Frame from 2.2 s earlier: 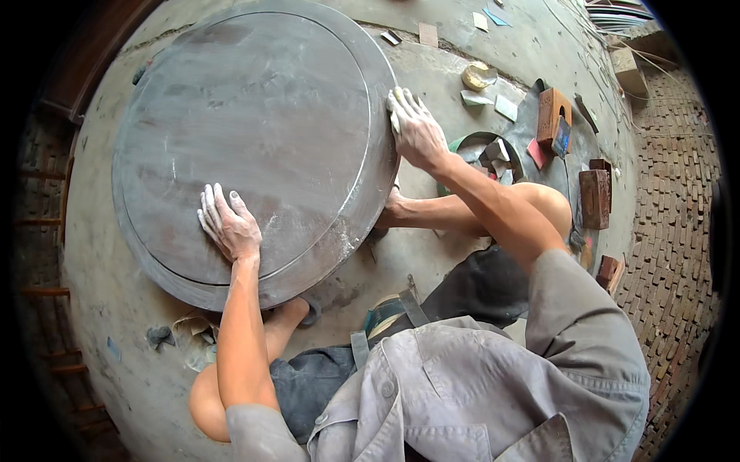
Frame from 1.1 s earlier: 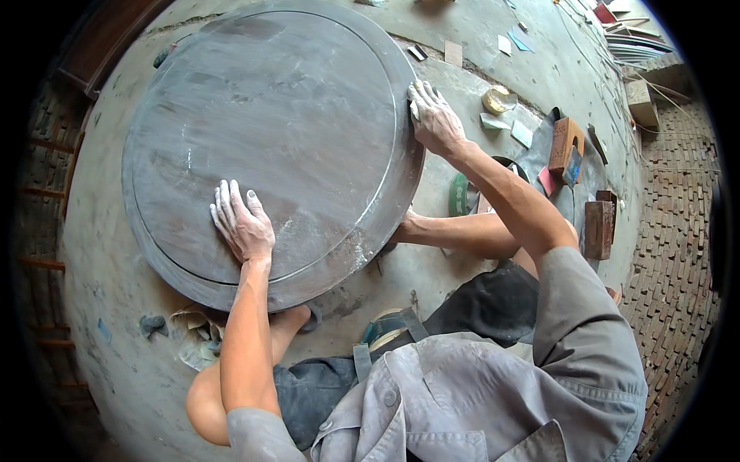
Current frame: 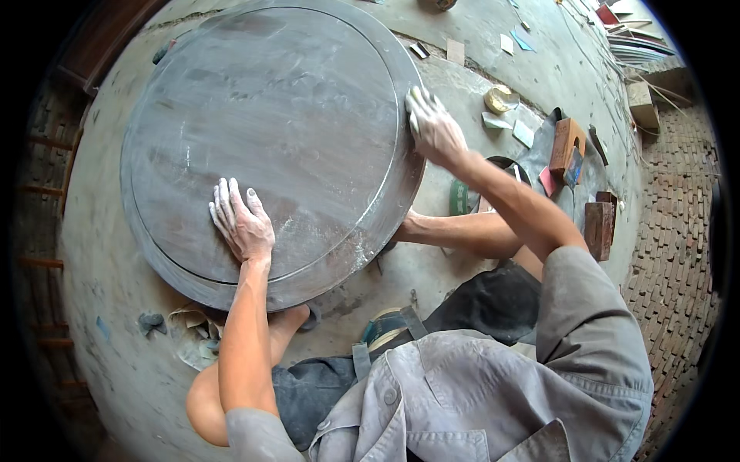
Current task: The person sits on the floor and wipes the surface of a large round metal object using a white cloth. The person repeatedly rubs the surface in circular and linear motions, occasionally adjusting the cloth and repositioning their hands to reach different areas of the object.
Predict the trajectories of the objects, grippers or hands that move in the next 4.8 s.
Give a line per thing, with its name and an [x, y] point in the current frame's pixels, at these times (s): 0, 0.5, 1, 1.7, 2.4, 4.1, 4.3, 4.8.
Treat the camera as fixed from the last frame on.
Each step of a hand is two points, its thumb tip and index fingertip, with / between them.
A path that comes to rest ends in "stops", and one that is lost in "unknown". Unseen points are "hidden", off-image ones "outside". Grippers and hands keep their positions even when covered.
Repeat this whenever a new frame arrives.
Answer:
white folded sanding cloth pad: [414, 106] [406, 116] [408, 105] [410, 171] [345, 259] [353, 240] [305, 296] [328, 277]
right hand: [412, 124]/[410, 101] [408, 128]/[404, 105] [407, 129]/[400, 103] [402, 215]/[394, 182] [373, 269]/[346, 254] [368, 265]/[336, 254] [315, 298]/[288, 286] [355, 291]/[321, 283]

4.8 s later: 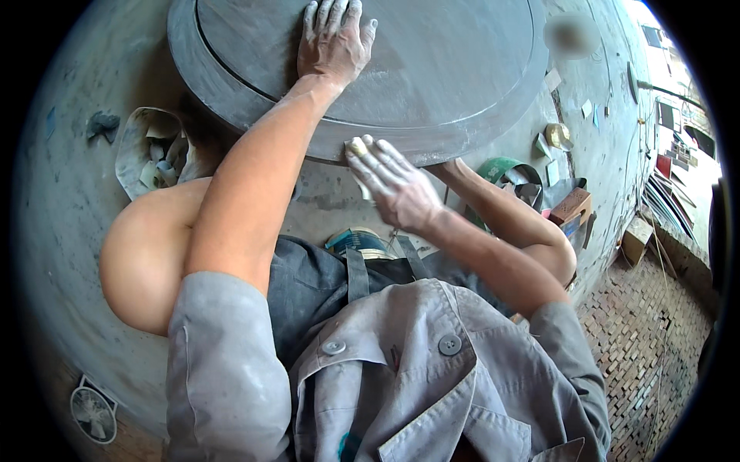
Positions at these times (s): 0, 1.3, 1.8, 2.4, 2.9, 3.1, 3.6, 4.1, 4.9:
white folded sanding cloth pad: [361, 156] [370, 155] [482, 146] [451, 166] [402, 172] [461, 163] [393, 178] [402, 169] [390, 165]
right hand: [376, 188]/[351, 158] [382, 186]/[361, 154] [468, 172]/[469, 140] [459, 162]/[459, 149] [417, 163]/[408, 153] [450, 153]/[439, 144] [388, 175]/[375, 171] [415, 198]/[396, 174] [397, 196]/[375, 167]

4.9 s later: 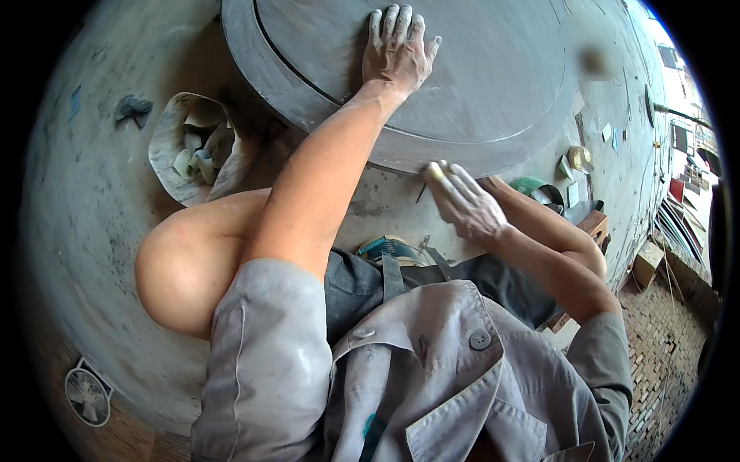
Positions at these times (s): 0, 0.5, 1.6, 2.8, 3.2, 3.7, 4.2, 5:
white folded sanding cloth pad: [436, 176] [459, 186] [260, 117] [256, 83] [293, 95] [300, 103] [326, 116] [318, 93]
left hand: [437, 37]/[417, 14] [434, 192]/[455, 152] [263, 107]/[273, 104] [262, 89]/[263, 100] [301, 105]/[279, 96] [310, 119]/[298, 81] [324, 126]/[324, 95] [306, 116]/[334, 99]
right hand: [438, 206]/[422, 176] [483, 198]/[473, 186] [564, 159]/[552, 122] [563, 140]/[546, 109] [570, 135]/[551, 101] [579, 133]/[560, 97] [588, 139]/[572, 103] [607, 120]/[601, 90]

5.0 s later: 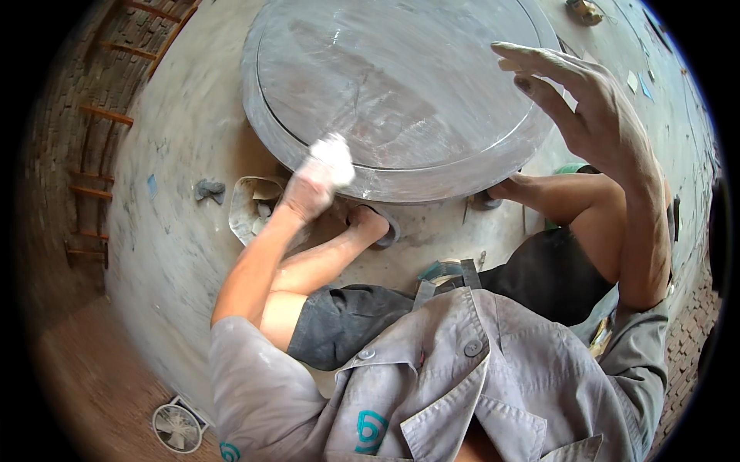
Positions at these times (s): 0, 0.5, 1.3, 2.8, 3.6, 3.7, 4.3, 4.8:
white folded sanding cloth pad: [335, 162] [365, 172] [370, 161] [420, 171] [368, 123] [405, 138] [398, 123] [458, 162]
left hand: [333, 182]/[349, 163] [358, 188]/[377, 177] [369, 177]/[381, 166] [415, 183]/[429, 166] [372, 144]/[382, 132] [409, 153]/[414, 131] [402, 141]/[413, 124] [462, 170]/[461, 145]
right hand: [525, 80]/[502, 55] [514, 132]/[500, 59] [509, 146]/[490, 80] [527, 137]/[515, 94] [536, 141]/[514, 97] [539, 140]/[517, 95] stops

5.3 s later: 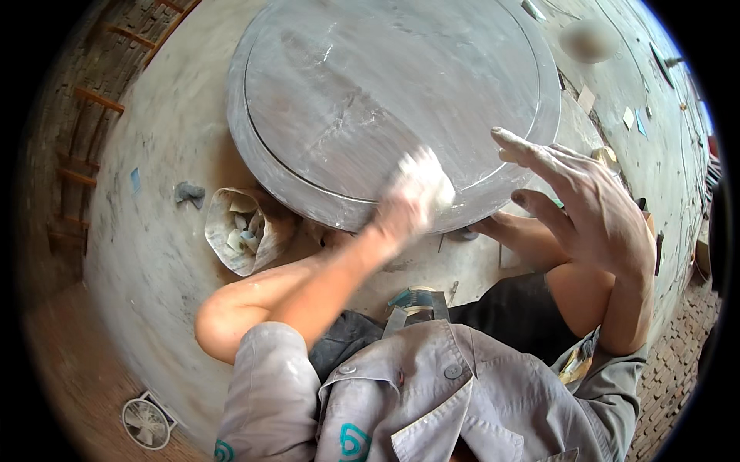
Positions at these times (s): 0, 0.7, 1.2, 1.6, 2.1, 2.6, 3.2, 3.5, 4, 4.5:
white folded sanding cloth pad: [430, 179] [420, 170] [362, 103] [344, 101] [323, 91] [369, 148] [298, 98] [306, 112] [306, 112] [353, 159]
left hand: [430, 193]/[435, 164] [424, 179]/[424, 154] [374, 112]/[369, 94] [356, 109]/[351, 90] [337, 95]/[329, 79] [376, 161]/[372, 135] [313, 104]/[310, 92] [321, 123]/[321, 109] [320, 118]/[315, 101] [359, 173]/[358, 144]
right hand: [530, 198]/[504, 133] [537, 207]/[515, 130] [539, 213]/[512, 130] [538, 213]/[513, 130] [540, 215]/[514, 138] [540, 203]/[529, 132] [540, 221]/[510, 143] [540, 216]/[513, 135] [530, 212]/[512, 136] [532, 202]/[515, 127]

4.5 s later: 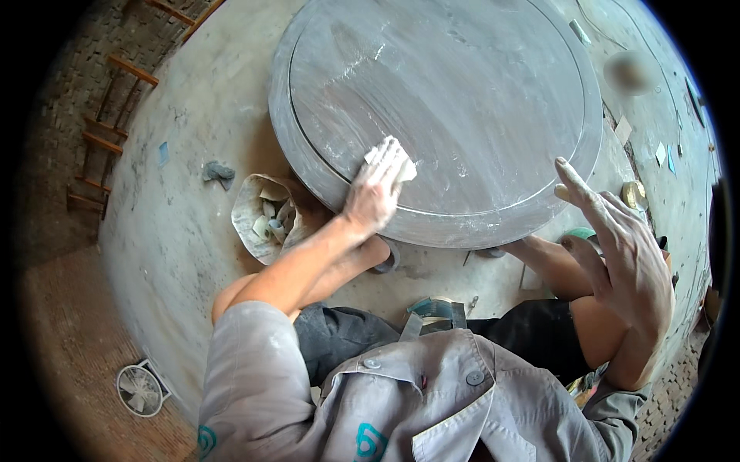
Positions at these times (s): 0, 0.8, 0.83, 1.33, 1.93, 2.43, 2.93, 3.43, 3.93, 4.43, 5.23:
white folded sanding cloth pad: [393, 163] [344, 133] [329, 122] [333, 129] [313, 133] [333, 161] [359, 203] [353, 190] [405, 231] [357, 198] [411, 229]
left hand: [398, 178]/[400, 149] [355, 144]/[353, 124] [350, 136]/[347, 117] [346, 140]/[345, 122] [331, 147]/[329, 127] [343, 165]/[339, 142] [359, 213]/[355, 191] [374, 211]/[361, 185] [411, 238]/[398, 210] [384, 212]/[374, 191] [410, 235]/[396, 209]
right hand: [570, 239]/[567, 165] [574, 245]/[561, 173] [574, 248]/[559, 175] [572, 248]/[561, 174] [571, 248]/[559, 174] [575, 250]/[558, 177] [558, 257]/[541, 186] [557, 263]/[535, 193] [557, 264]/[531, 196] [556, 265]/[529, 197] [546, 270]/[522, 204]

